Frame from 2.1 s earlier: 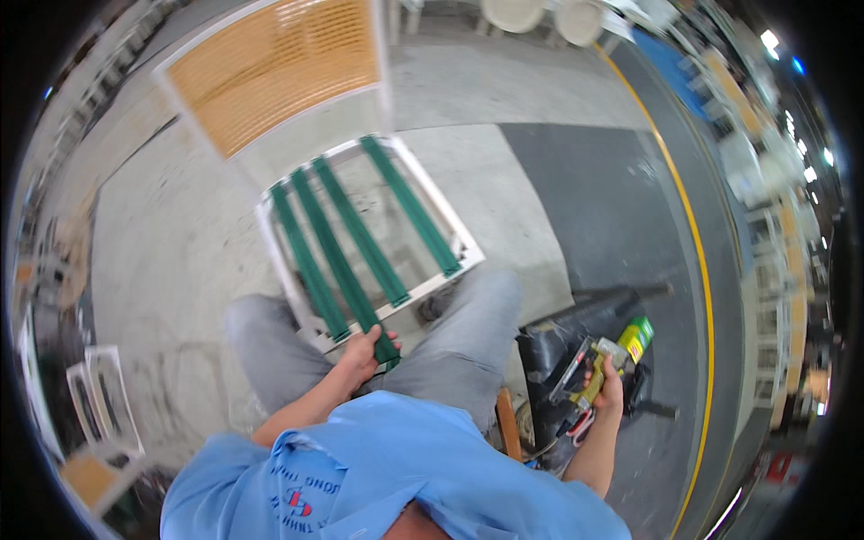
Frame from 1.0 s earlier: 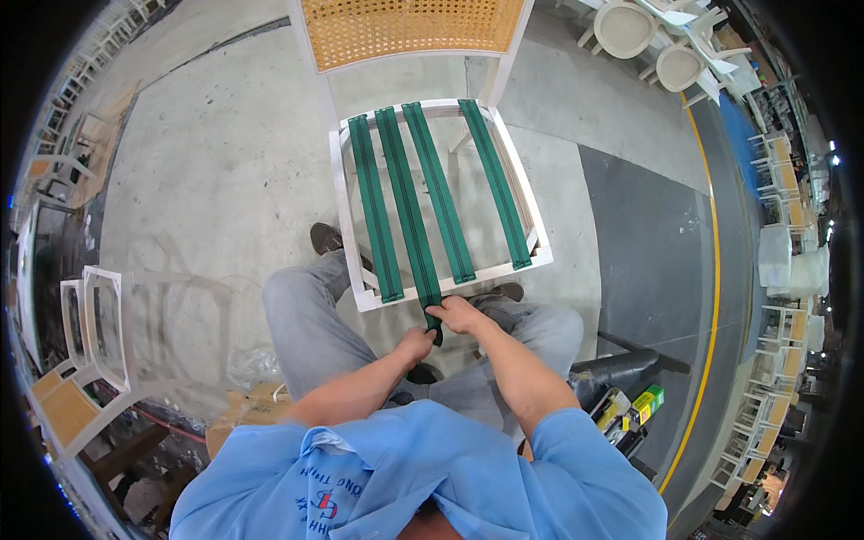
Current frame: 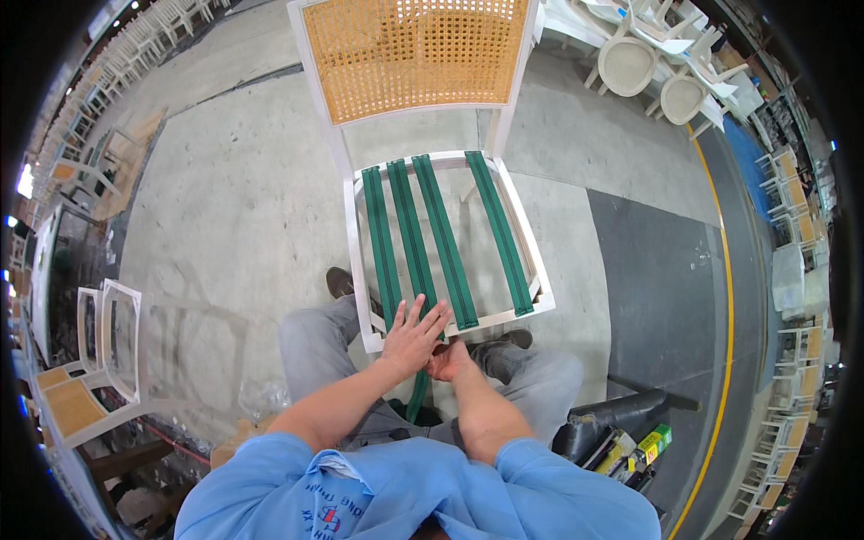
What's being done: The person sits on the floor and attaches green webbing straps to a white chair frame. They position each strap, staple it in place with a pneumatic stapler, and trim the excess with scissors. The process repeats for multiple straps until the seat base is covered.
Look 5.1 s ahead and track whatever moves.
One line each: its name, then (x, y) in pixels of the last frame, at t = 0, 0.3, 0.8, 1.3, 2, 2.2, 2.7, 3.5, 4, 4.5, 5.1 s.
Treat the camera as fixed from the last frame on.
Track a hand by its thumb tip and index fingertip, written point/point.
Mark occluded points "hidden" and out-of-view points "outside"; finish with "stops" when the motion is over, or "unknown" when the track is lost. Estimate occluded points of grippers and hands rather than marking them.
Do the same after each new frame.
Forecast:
yellow pneumatic stapler: (616, 454) (616, 454) (616, 454) (616, 454) (616, 454) (616, 454) (631, 437) (471, 341) (463, 343) (493, 342) (474, 338)
long green webbing strap: (427, 300) (424, 308) (421, 349) (416, 368) (410, 335) (421, 326) (436, 318) (449, 318) (447, 317) (455, 334) (416, 316)
left hand: (438, 344)/(449, 311) (435, 343)/(445, 311) (414, 373)/(420, 381) (417, 338)/(426, 341) (411, 314)/(424, 317) (424, 307)/(433, 312) (426, 308)/(426, 315) (428, 305)/(432, 312) (430, 305)/(430, 315) (441, 353)/(443, 349) (427, 274)/(435, 296)
right hand: (446, 326)/(423, 335) (438, 304)/(414, 307) (442, 311)/(420, 310) (449, 311)/(430, 309) (521, 358)/(510, 366) (612, 466)/(618, 471) (615, 439)/(630, 429) (449, 338)/(458, 338) (435, 341)/(446, 340) (466, 331)/(472, 334) (448, 330)/(457, 335)

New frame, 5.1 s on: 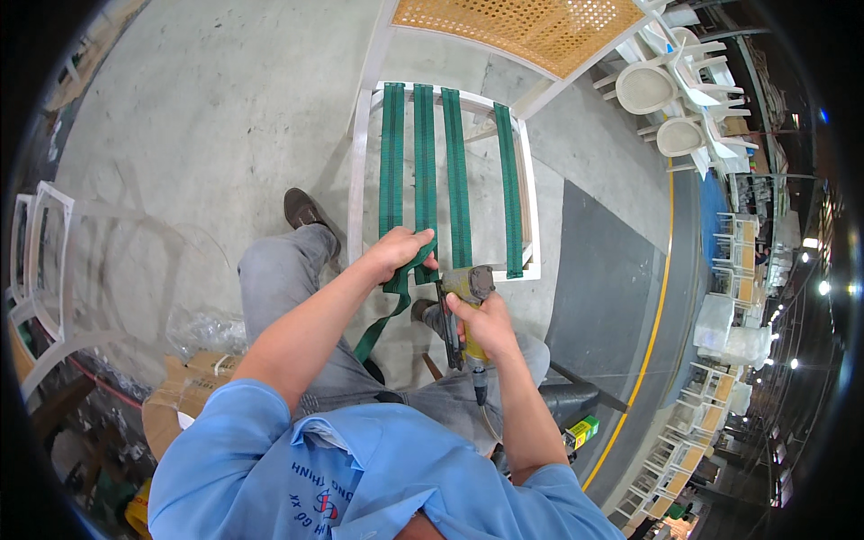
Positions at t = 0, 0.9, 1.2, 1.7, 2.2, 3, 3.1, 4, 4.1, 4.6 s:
yellow pneumatic stapler: (466, 308) (459, 310) (581, 390) (541, 440) stops
red and white scissors: hidden hidden hidden hidden (524, 477) (469, 334) (457, 324) (536, 345) (580, 390) (534, 476)
long green webbing strap: (408, 270) (406, 270) (396, 296) (389, 296) (382, 302) (392, 302) (393, 304) (444, 320) (469, 321) (459, 302)
left hand: (433, 229)/(433, 253) (436, 229)/(435, 260) (426, 267)/(403, 271) (411, 268)/(396, 272) (394, 297)/(382, 296) (404, 275)/(403, 285) (404, 279)/(403, 288) (456, 310)/(459, 302) (478, 309)/(481, 298) (444, 317)/(444, 304)
right hand: (449, 296)/(453, 302) (444, 303)/(448, 307) (577, 374)/(572, 373) (548, 424)/(535, 426) (507, 479)/(521, 483) (461, 347)/(471, 318) (453, 336)/(458, 309) (515, 341)/(532, 326) (551, 376)/(568, 370) (519, 474)/(531, 474)

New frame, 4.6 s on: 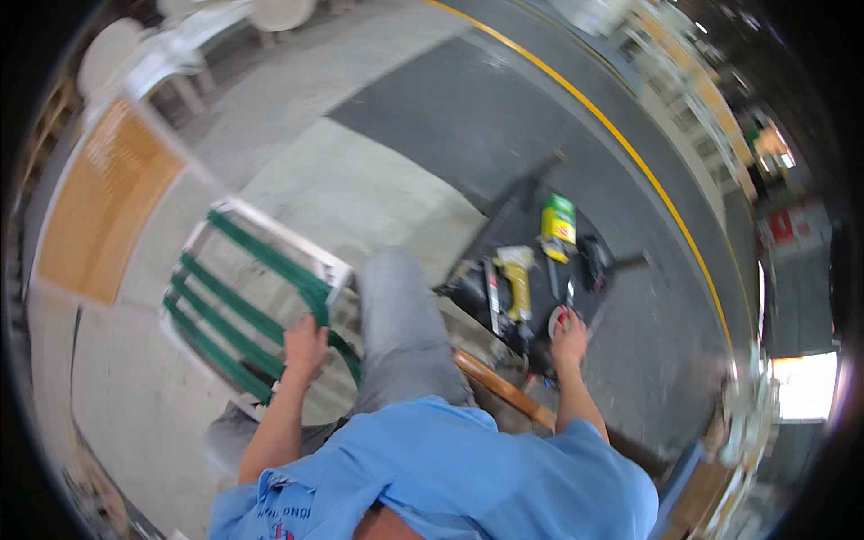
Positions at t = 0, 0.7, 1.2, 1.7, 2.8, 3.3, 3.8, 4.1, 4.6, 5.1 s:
yellow pneumatic stapler: (514, 283) (514, 283) (514, 283) (514, 283) (514, 283) (514, 283) (514, 283) (529, 281) (490, 241) (211, 233)
long green webbing strap: (320, 308) (269, 315) (274, 344) (264, 344) (268, 289) (268, 283) (267, 293) stops
left hand: (326, 327)/(314, 323) (251, 317)/(250, 300) (275, 349)/(276, 344) (248, 333)/(252, 332) (227, 282)/(215, 272) (231, 249)/(211, 233) stops
right hand: (560, 321)/(571, 307) (312, 354)/(295, 337) (267, 325)/(266, 328) (263, 324)/(253, 316) (215, 233)/(217, 232) (214, 222)/(215, 221) (515, 261)/(524, 260) (521, 297)/(531, 293) (475, 253)/(481, 234) (202, 226)/(210, 227)

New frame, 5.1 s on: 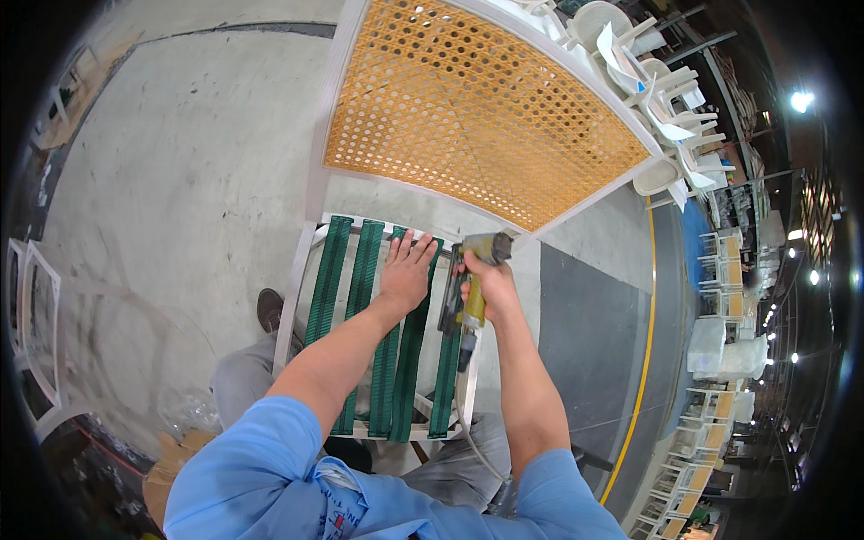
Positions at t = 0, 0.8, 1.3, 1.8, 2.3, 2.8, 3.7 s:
yellow pneumatic stapler: (475, 279) (450, 267) (446, 265) (447, 268) (572, 404) (542, 525) (524, 520)
long green webbing strap: (410, 344) (409, 346) (407, 348) (408, 348) (408, 353) (404, 367) (396, 393)
left hand: (428, 266)/(435, 239) (425, 266)/(416, 248) (421, 264)/(412, 256) (420, 266)/(411, 256) (422, 267)/(410, 251) (423, 297)/(434, 306) (400, 384)/(408, 386)
right hand: (467, 252)/(465, 257) (441, 237)/(441, 246) (434, 236)/(434, 245) (438, 242)/(439, 251) (569, 377)/(564, 374) (551, 510)/(545, 506) (552, 471)/(547, 466)

